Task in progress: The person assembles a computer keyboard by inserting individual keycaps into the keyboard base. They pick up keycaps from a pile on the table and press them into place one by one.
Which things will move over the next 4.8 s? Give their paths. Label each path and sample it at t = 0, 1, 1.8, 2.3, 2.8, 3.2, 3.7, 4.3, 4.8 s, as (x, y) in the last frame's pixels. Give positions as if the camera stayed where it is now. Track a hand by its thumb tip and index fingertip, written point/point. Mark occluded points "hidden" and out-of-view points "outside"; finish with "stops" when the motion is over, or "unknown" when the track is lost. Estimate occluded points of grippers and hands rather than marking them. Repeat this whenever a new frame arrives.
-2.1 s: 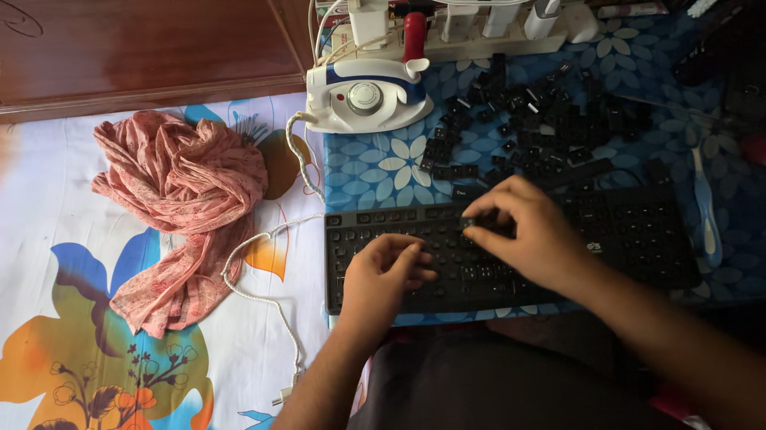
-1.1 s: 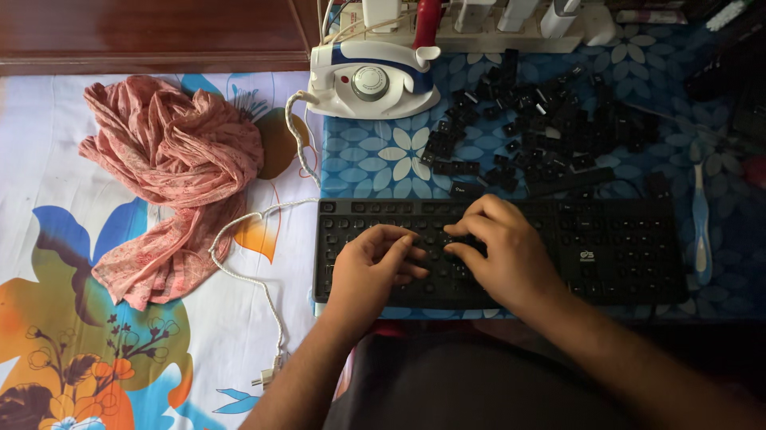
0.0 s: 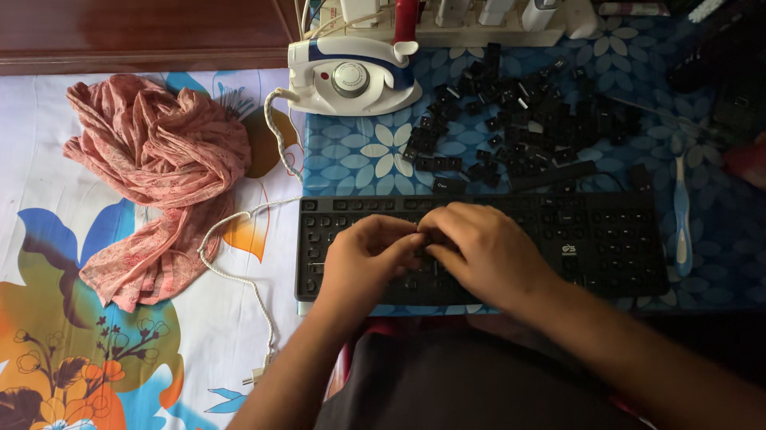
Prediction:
left hand: (416, 239)/(415, 235) (386, 234)/(394, 234) (388, 238)/(395, 240) (386, 236)/(394, 240) (385, 236)/(392, 238) (384, 238)/(393, 236) (385, 242)/(392, 239) stops
right hand: (430, 249)/(427, 229) (425, 248)/(430, 227) (428, 249)/(434, 233) (428, 245)/(429, 233) (431, 242)/(434, 229) (426, 249)/(428, 230) (424, 249)/(430, 234) (438, 179)/(442, 172) (420, 181)/(422, 158)

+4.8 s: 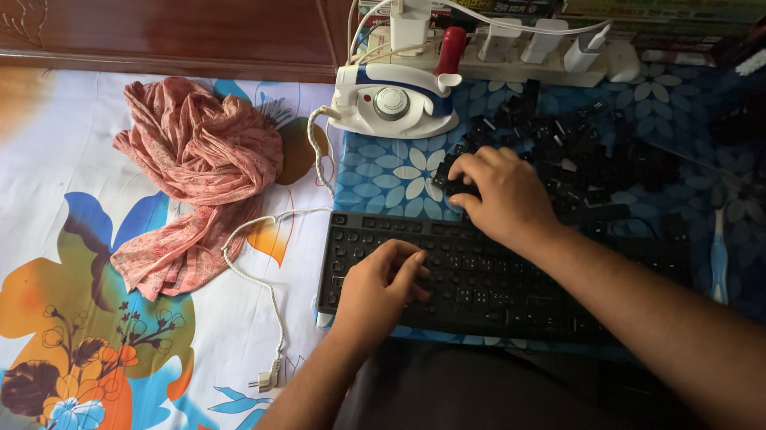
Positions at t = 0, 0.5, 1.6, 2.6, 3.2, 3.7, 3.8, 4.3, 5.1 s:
black keycap: (455, 188) (454, 207) (403, 208) stops
black keycap: hidden hidden hidden (482, 191) (443, 229) (430, 252) (427, 254) (432, 249) (434, 252)
left hand: (419, 258)/(421, 260) (420, 255)/(425, 254) (409, 258)/(414, 258) (428, 254)/(429, 255) (433, 237)/(435, 235) (421, 252)/(423, 249) (418, 255)/(419, 251) (365, 244)/(375, 248) (373, 246)/(384, 254)
right hand: (453, 201)/(456, 178) (463, 207)/(453, 201) (410, 210)/(411, 199) (483, 197)/(478, 191) (459, 229)/(447, 219) (436, 261)/(429, 240) (432, 265)/(425, 246) (431, 265)/(434, 242) (431, 263)/(436, 247)

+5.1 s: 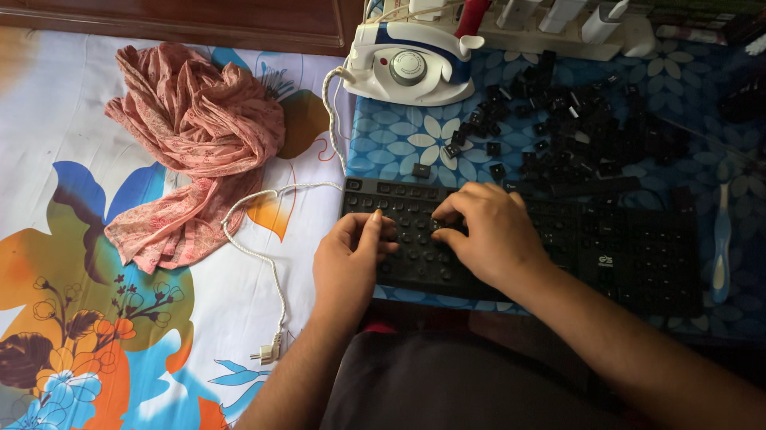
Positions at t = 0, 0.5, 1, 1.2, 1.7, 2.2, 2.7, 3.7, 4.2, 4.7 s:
right hand: (435, 236)/(440, 220) (434, 236)/(440, 222) (437, 228)/(440, 223) (437, 218)/(435, 218) (434, 238)/(430, 220) (435, 220)/(434, 214) (436, 236)/(436, 225) (437, 229)/(435, 205) (437, 236)/(432, 216) (437, 236)/(430, 215)

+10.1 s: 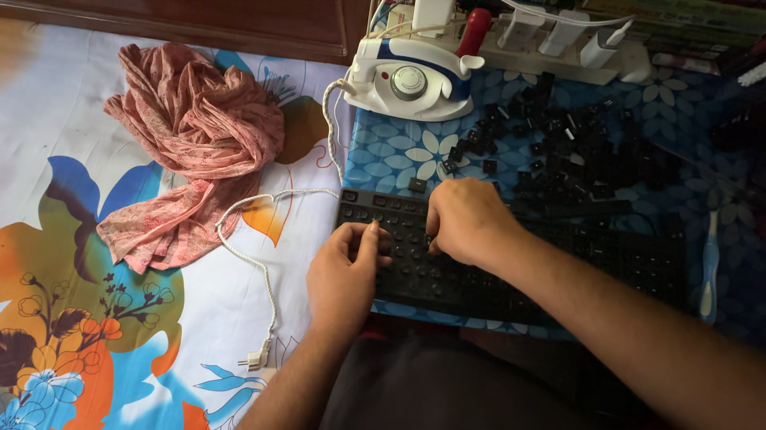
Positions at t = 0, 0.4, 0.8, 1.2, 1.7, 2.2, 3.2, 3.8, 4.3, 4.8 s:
black keycap: (431, 241) (429, 242) (431, 238) (429, 217) (427, 222) (426, 223) (426, 222) (426, 222) hidden hidden
black keycap: hidden hidden hidden hidden hidden hidden hidden (500, 166) (418, 232) (416, 235)
left hand: (375, 227)/(382, 240) (375, 228)/(381, 241) (376, 225)/(383, 239) (377, 226)/(383, 239) (378, 226)/(384, 239) (379, 227)/(383, 239) (378, 227)/(383, 240) (381, 228)/(385, 241) (402, 234)/(404, 233) (404, 238)/(409, 234)
right hand: (434, 250)/(433, 237) (431, 248)/(433, 234) (431, 249)/(438, 232) (430, 228)/(435, 214) (428, 233)/(432, 216) (426, 233)/(429, 217) (449, 197)/(449, 185) (499, 171)/(496, 160) (433, 240)/(421, 222) (422, 239)/(417, 218)

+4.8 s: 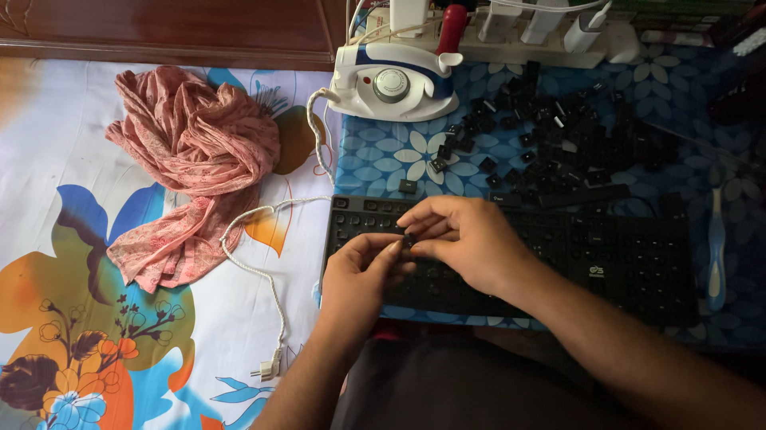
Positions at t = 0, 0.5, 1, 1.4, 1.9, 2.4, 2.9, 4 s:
black keycap: (408, 241) (409, 236) (416, 222) (388, 211) stops
left hand: (396, 245)/(402, 241) (400, 238)/(400, 232) (379, 233)/(382, 235) (373, 244)/(375, 245) (372, 244)/(377, 248) (369, 243)/(378, 250) (365, 239)/(377, 251) (365, 237)/(376, 250)
right hand: (414, 245)/(407, 225) (416, 241)/(412, 225) (417, 225)/(420, 213) (389, 218)/(395, 207) (396, 222)/(401, 211) (394, 223)/(401, 213) (401, 222)/(404, 209) (411, 191)/(418, 185)

